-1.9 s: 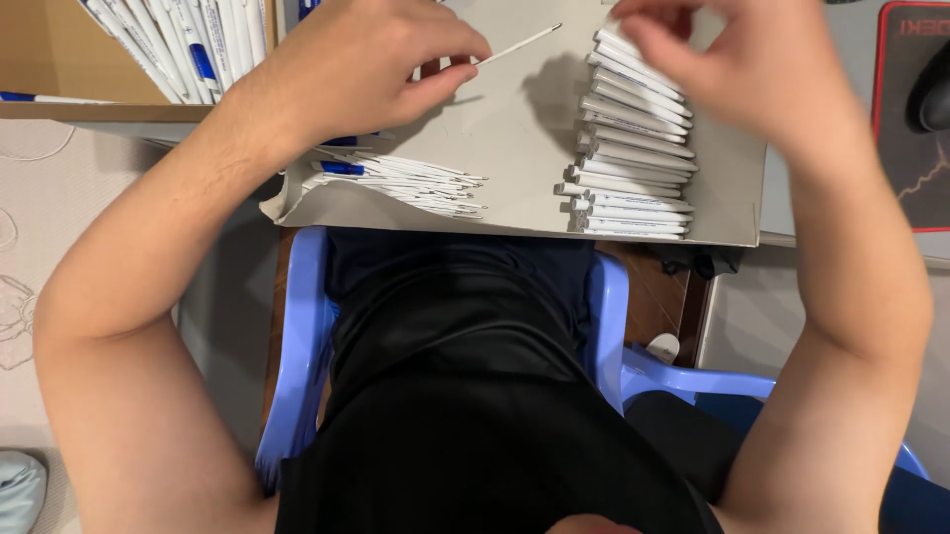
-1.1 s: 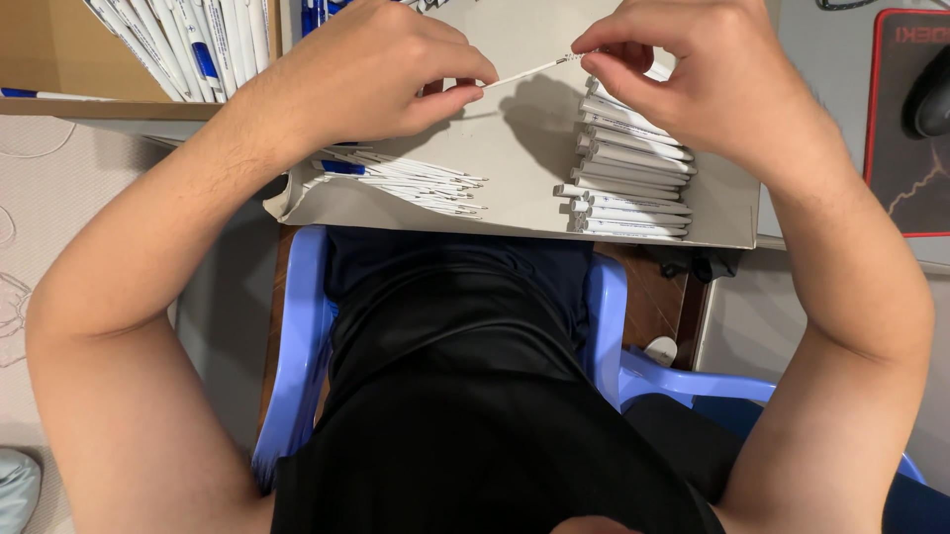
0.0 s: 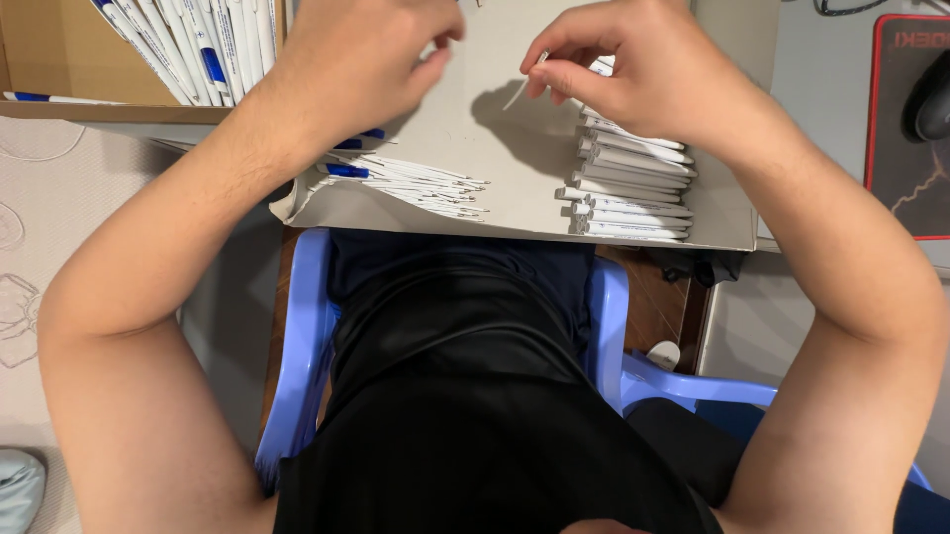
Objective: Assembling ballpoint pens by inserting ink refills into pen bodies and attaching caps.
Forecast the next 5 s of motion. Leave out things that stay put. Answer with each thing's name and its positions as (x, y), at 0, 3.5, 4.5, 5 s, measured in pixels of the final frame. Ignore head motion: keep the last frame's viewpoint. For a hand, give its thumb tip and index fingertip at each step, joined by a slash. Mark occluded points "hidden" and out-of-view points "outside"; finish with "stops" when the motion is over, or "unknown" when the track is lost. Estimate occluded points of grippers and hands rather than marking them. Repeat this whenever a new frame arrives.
thin white ink refill: (530, 79) (609, 54) hidden hidden
white pen barrel: hidden (560, 53) (549, 83) (543, 69)
left hand: (436, 41)/(446, 38) (563, 66)/(567, 50) (556, 86)/(555, 70) (547, 60)/(549, 53)
right hand: (539, 68)/(529, 82) (638, 43)/(615, 48) unknown

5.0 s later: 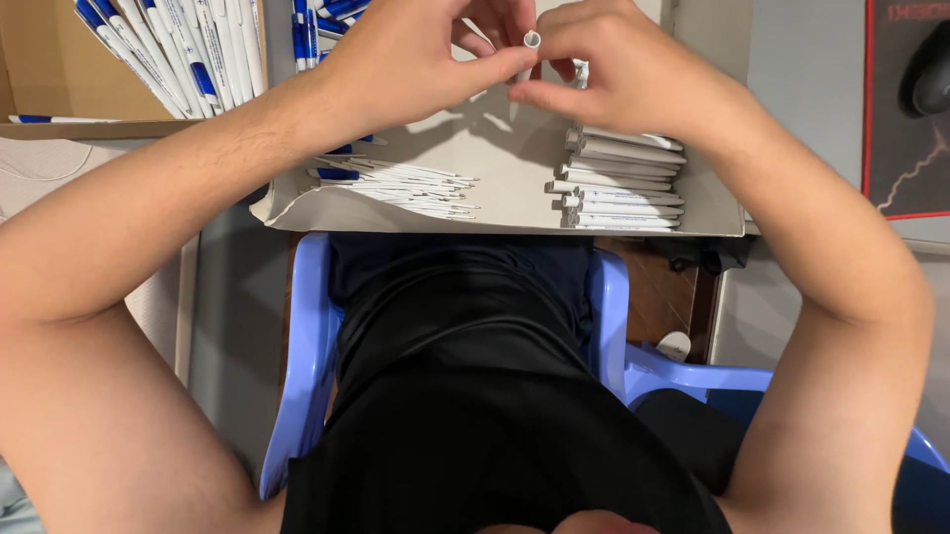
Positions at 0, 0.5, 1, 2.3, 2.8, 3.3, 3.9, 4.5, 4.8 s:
white pen barrel: (525, 62) (527, 92) (531, 90) (515, 98) (505, 108) stops
left hand: (528, 52)/(528, 45) (336, 39)/(334, 54) (330, 69)/(340, 89) (507, 94)/(519, 83) (503, 105)/(507, 95) (509, 108)/(512, 92) (510, 112)/(511, 95) (511, 112)/(499, 96) (508, 107)/(498, 100)
right hand: (514, 98)/(525, 91) (518, 111)/(543, 116) (520, 108)/(528, 108) (550, 35)/(546, 15) unknown

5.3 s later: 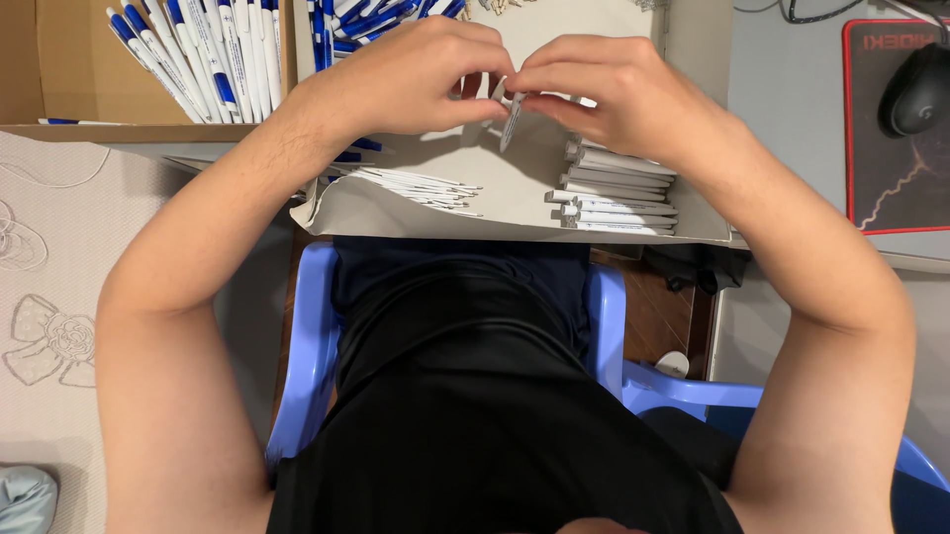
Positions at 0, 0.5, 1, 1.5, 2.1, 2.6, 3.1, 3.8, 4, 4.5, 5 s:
white pen barrel: (511, 122) (564, 80) (554, 39) (549, 49) (556, 79) (570, 78) (582, 77) (577, 76) (566, 70) stops
blue pen cap with white clip: hidden (497, 32) (512, 20) (511, 34) (508, 72) (505, 76) (530, 75) (502, 72) (494, 72) (493, 66) (497, 74)
left hand: (502, 116)/(498, 103) (499, 32)/(507, 30) (502, 37)/(516, 7) (504, 42)/(518, 28) (506, 81)/(513, 71) (513, 87)/(523, 69) (540, 96)/(542, 79) (511, 58)/(509, 67) (518, 88)/(520, 68) (517, 74)/(511, 74) (514, 86)/(523, 75)
right hand: (525, 104)/(512, 87) (570, 33)/(539, 12) (558, 35)/(532, 22) (545, 48)/(542, 45) (535, 84)/(551, 27) (533, 82)/(553, 45) (548, 75)/(590, 40) (578, 81)/(571, 76) (586, 66)/(573, 66) (580, 81)/(569, 71) (582, 77)/(572, 81)

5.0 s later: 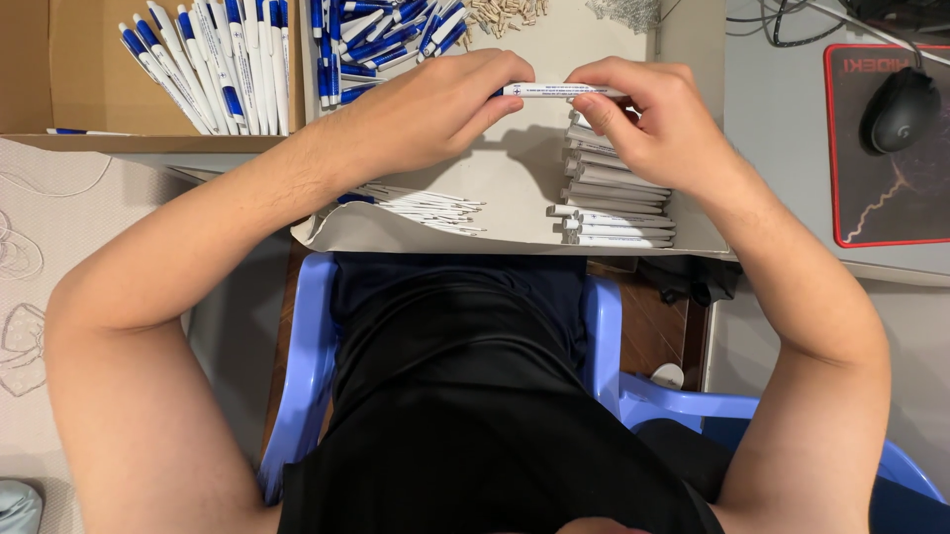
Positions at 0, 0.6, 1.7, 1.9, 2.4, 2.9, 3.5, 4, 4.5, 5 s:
white pen barrel: (566, 90) (564, 96) (561, 106) (573, 103) (563, 110) (568, 101) (567, 101) (563, 105) (572, 101) (572, 109)
left hand: (514, 103)/(523, 93) (515, 108)/(532, 93) (521, 115)/(532, 101) (521, 100)/(521, 109) (525, 118)/(534, 106) (527, 123)/(534, 100) (521, 110)/(526, 97) (528, 128)/(532, 102) (524, 103)/(514, 113) (527, 114)/(518, 116)
right hand: (579, 96)/(569, 100) (577, 98)/(567, 113) (578, 98)/(575, 142) (565, 115)/(564, 94) (575, 101)/(571, 135) (572, 107)/(569, 112) (571, 117)/(570, 94) (577, 103)/(569, 123) (572, 111)/(574, 107) (576, 109)/(564, 106)

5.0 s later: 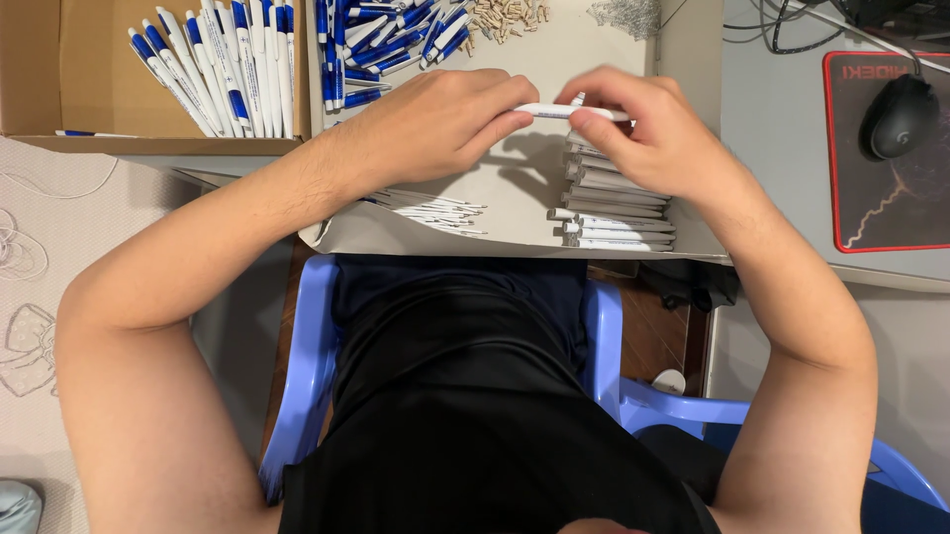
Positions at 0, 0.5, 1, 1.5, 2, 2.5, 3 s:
right hand: (575, 113)/(564, 110) (577, 109)/(577, 130) (569, 123)/(571, 119) (578, 116)/(568, 126) (577, 114)/(571, 142) (593, 115)/(590, 138) (597, 115)/(596, 119)

